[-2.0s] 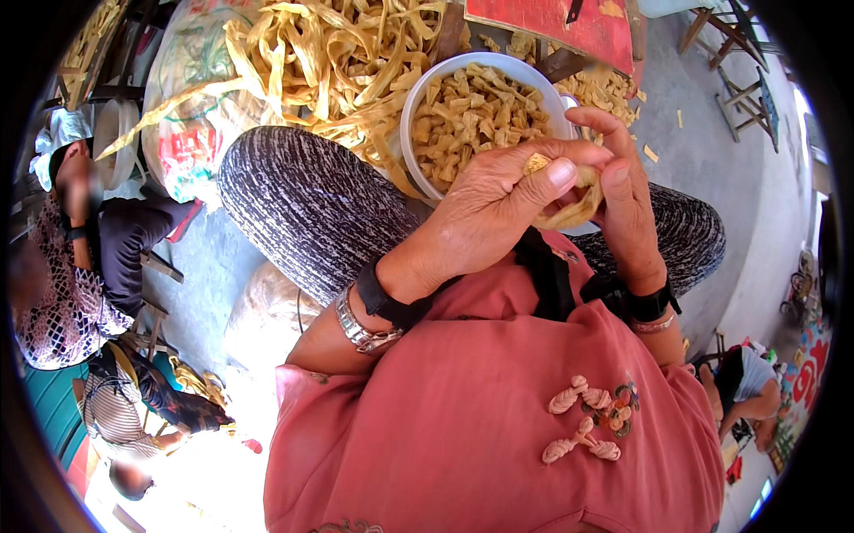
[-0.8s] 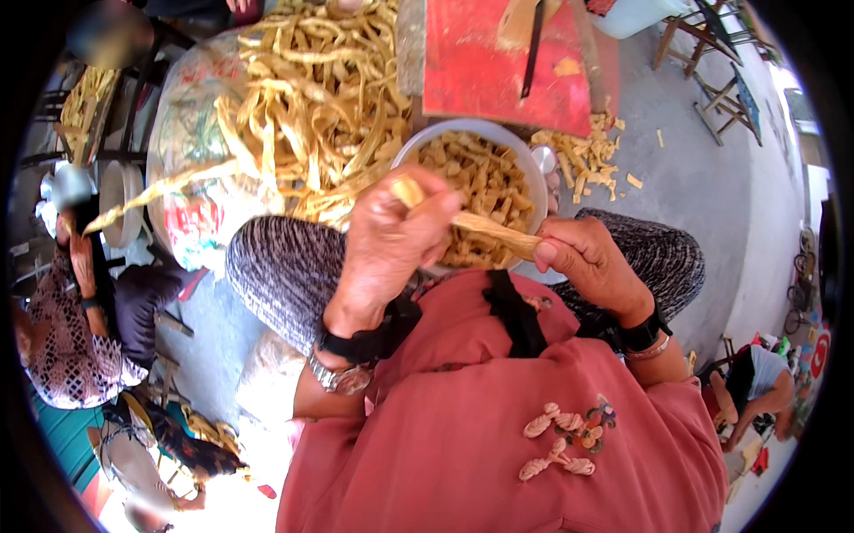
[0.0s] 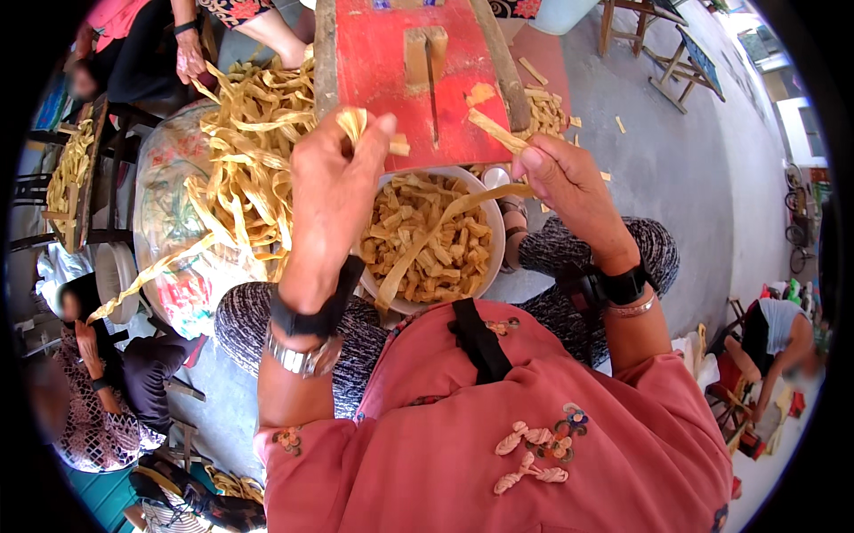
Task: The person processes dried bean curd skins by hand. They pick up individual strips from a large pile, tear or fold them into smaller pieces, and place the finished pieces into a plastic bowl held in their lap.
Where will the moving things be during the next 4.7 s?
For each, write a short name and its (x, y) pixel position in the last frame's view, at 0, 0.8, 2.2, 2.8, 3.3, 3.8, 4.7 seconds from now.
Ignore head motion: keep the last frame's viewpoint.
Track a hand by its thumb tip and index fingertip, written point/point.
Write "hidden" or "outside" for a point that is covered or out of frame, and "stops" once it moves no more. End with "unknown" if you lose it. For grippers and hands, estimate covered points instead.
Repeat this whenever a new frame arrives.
long yellow bean curd skin strip: (496, 133) (447, 253) (468, 324) (466, 311) (463, 316) (469, 324) (416, 280)
left hand: (390, 128)/(387, 144) (437, 249)/(454, 254) (464, 339)/(483, 279) (475, 323)/(482, 275) (450, 287)/(490, 278) (486, 316)/(509, 333) (442, 276)/(440, 261)
right hand: (527, 151)/(521, 171) (486, 298)/(463, 310) (484, 309)/(476, 288) (481, 293)/(474, 280) (491, 285)/(462, 228) (533, 237)/(479, 246) (450, 296)/(457, 302)

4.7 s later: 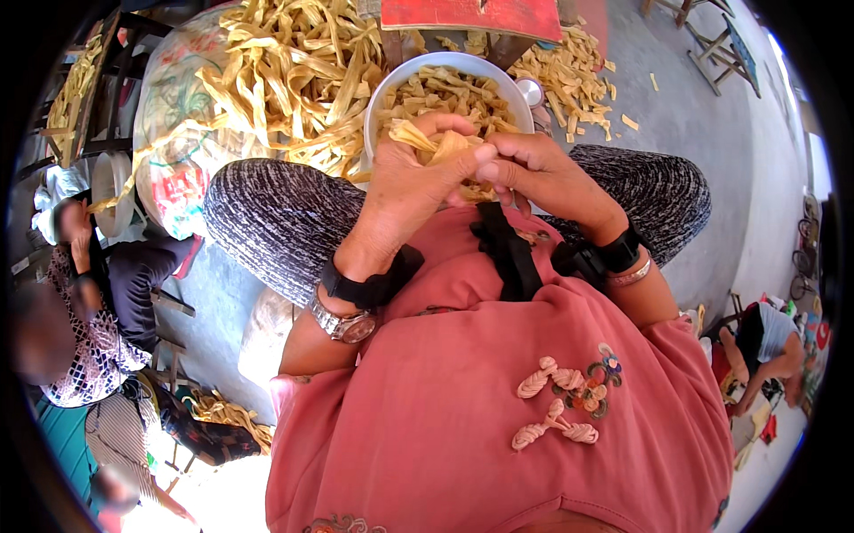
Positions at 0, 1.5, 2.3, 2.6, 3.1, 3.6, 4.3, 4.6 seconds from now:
long yellow bean curd skin strip: (447, 147) (532, 50) (476, 168) (456, 164) (455, 229) (457, 251) (482, 204) (478, 190)
left hand: (479, 142)/(475, 131) (461, 61)/(450, 71) (449, 156)/(445, 180) (463, 176)/(452, 172) (461, 217)/(448, 184) (421, 252)/(433, 172) (487, 207)/(497, 149) (474, 161)/(484, 125)
right hand: (485, 167)/(489, 181) (567, 67)/(555, 74) (501, 127)/(484, 147) (488, 134)/(478, 150) (481, 219)/(473, 213) (495, 251)/(472, 226) (516, 171)/(497, 188) (496, 139)/(488, 143)

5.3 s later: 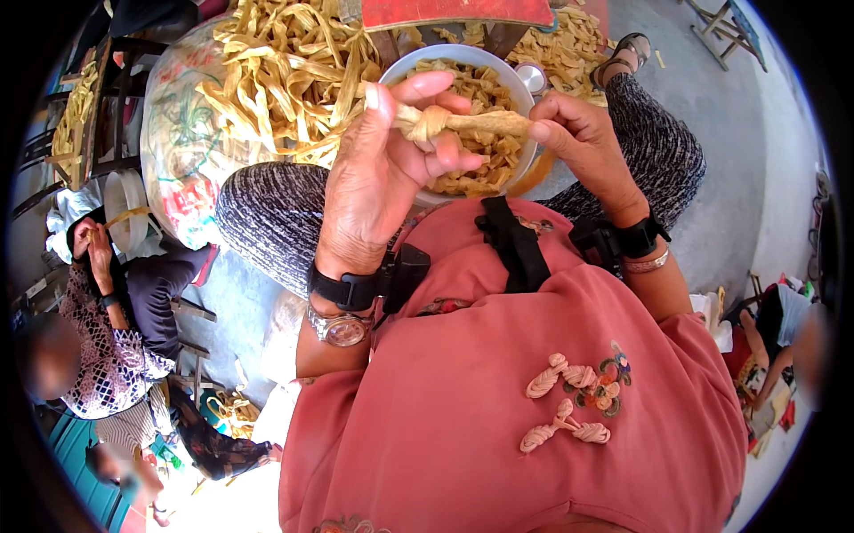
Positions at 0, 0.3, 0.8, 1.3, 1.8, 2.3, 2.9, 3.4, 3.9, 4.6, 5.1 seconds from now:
long yellow bean curd skin strip: (451, 124) (461, 136) (443, 98) outside (462, 136) (446, 172) (465, 105) (468, 160) (484, 154) (496, 164) (483, 164)
left hand: (367, 83)/(453, 83) (437, 99)/(458, 122) (385, 71)/(389, 68) outside (460, 103)/(459, 115) (462, 89)/(485, 108) (473, 130)/(469, 115) (449, 122)/(446, 108) (495, 157)/(488, 98) (459, 109)/(517, 121) (448, 109)/(519, 131)
right hand: (530, 127)/(536, 137) (505, 146)/(512, 144) (506, 109)/(525, 135) outside (497, 132)/(511, 121) (474, 181)/(455, 194) (494, 95)/(487, 119) (473, 135)/(463, 126) (509, 116)/(478, 137) (556, 115)/(487, 92) (566, 126)/(537, 123)

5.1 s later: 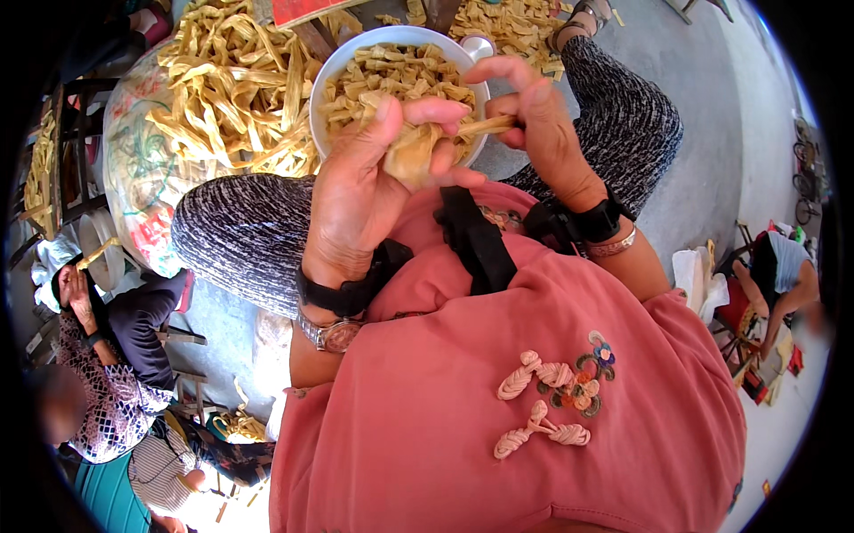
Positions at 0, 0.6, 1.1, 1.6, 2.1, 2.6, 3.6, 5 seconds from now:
long yellow bean curd skin strip: (420, 144) (415, 123) (404, 126) (389, 140) (394, 175) (424, 154) (436, 100) hidden
left hand: (369, 92)/(454, 102) (385, 104)/(421, 110) (399, 118)/(398, 112) (354, 139)/(351, 127) (278, 178)/(371, 134) (405, 145)/(450, 139) (414, 117)/(399, 118) (403, 105)/(368, 59)
right hand: (509, 88)/(479, 90) (468, 128)/(475, 114) unknown

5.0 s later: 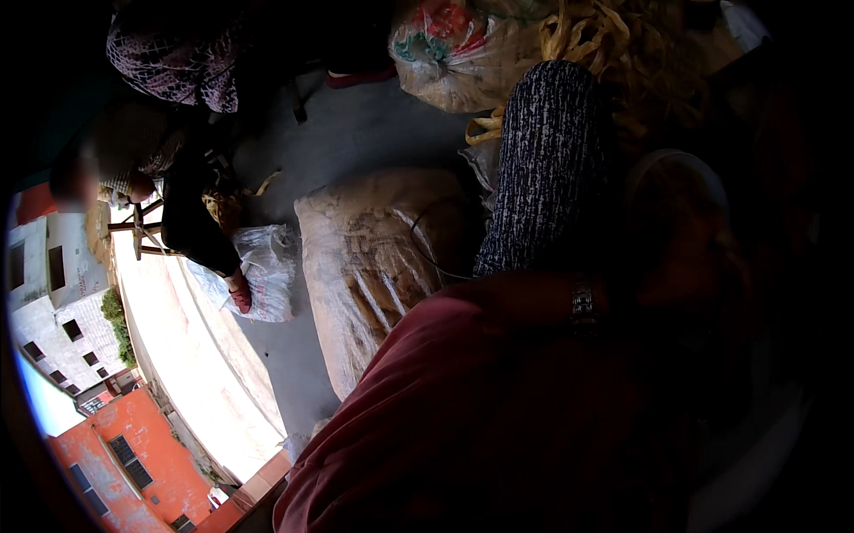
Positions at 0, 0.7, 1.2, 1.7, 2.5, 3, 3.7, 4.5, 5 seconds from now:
long yellow bean curd skin strip: hidden (703, 273) (715, 271) (722, 249) (723, 292) (686, 310) (717, 304) (732, 304) (738, 298)
left hand: (733, 274)/(743, 231) (705, 271)/(707, 254) (710, 277)/(719, 256) (721, 248)/(726, 238) (728, 296)/(737, 288) (705, 303)/(705, 309) (716, 301)/(726, 301) (736, 292)/(739, 273) (732, 295)/(737, 267)
right hand: (726, 273)/(732, 257) (707, 275)/(708, 266) (721, 264)/(720, 266) (718, 279)/(716, 275) (742, 290)/(730, 285) (759, 303)/(746, 298) (741, 294)/(722, 313) (738, 297)/(726, 297) (742, 300)/(733, 300)

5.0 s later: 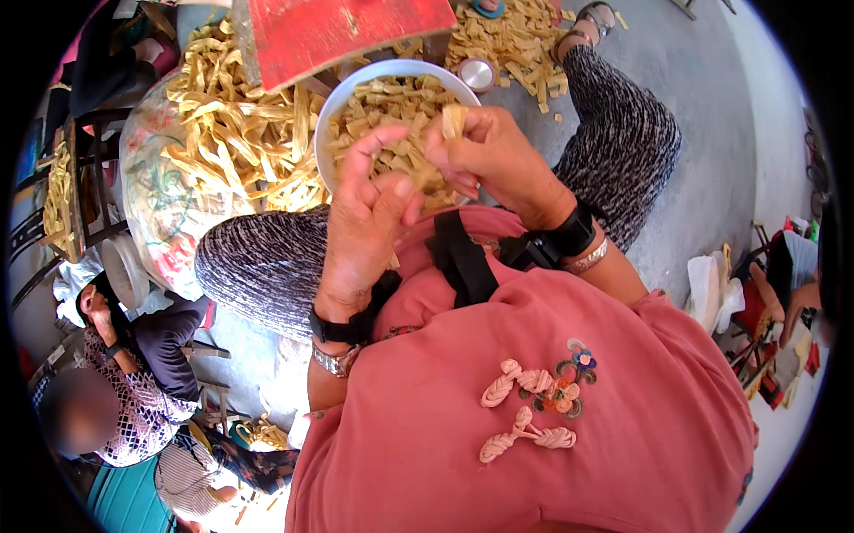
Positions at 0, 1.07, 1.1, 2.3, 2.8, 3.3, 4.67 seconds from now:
long yellow bean curd skin strip: (434, 149) (308, 48) (308, 60) hidden hidden hidden hidden
long yellow bean curd skin strip: hidden hidden hidden (342, 219) (304, 177) (463, 131) (403, 187)
left hand: (413, 174)/(399, 135) (293, 43)/(294, 41) (296, 55)/(298, 52) (339, 210)/(336, 211) (286, 182)/(294, 173) (353, 187)/(356, 162) (383, 230)/(363, 237)
right hand: (434, 148)/(433, 158) (418, 77)/(435, 60) (423, 100)/(442, 79) (424, 135)/(429, 140) (344, 172)/(322, 148) (519, 138)/(471, 123) (413, 126)/(402, 133)

